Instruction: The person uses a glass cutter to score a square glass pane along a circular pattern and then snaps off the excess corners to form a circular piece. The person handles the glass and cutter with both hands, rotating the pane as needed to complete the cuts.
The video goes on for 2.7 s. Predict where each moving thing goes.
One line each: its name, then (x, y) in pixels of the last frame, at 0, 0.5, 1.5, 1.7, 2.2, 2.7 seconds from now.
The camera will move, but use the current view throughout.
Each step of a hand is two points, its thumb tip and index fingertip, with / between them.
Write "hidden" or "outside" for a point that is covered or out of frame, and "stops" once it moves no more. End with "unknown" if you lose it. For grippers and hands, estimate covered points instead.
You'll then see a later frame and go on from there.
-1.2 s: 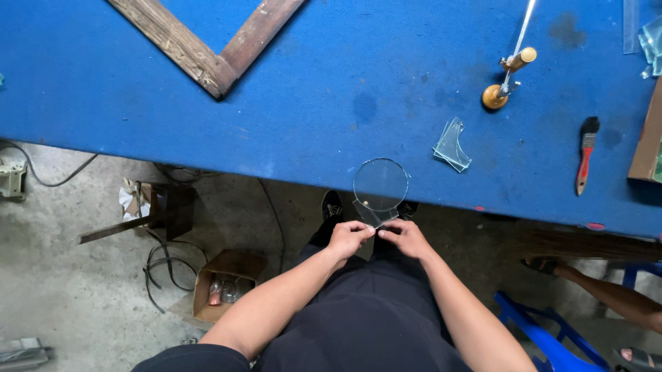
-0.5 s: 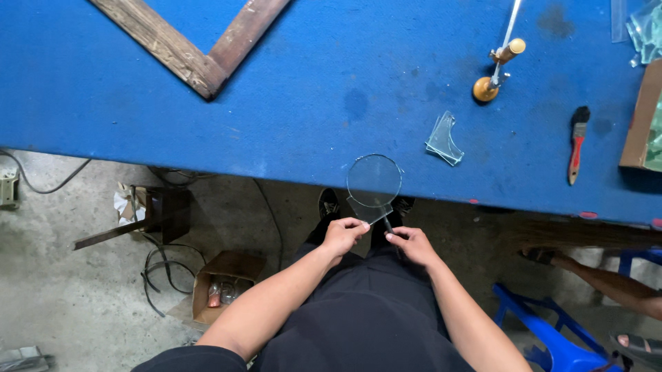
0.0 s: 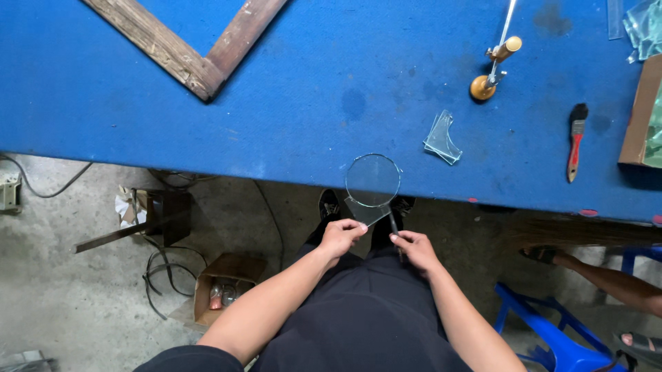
round glass disc: (372, 180) (372, 180) (372, 180) (372, 180) (371, 179) (375, 145)
curved glass corner offcut: (367, 213) (368, 228) (442, 139) stops
pen-style glass cutter: (396, 232) (442, 236) (490, 253) (509, 220) (497, 148) (494, 153)
left hand: (367, 230)/(365, 228) (359, 234)/(359, 232) (370, 141)/(362, 140) (348, 187)/(332, 193) (366, 193)/(347, 192) (361, 162)/(351, 152)
right hand: (391, 238)/(391, 238) (437, 235)/(438, 237) (480, 255)/(484, 257) (493, 225)/(500, 228) (483, 160)/(492, 161) (506, 155)/(522, 152)

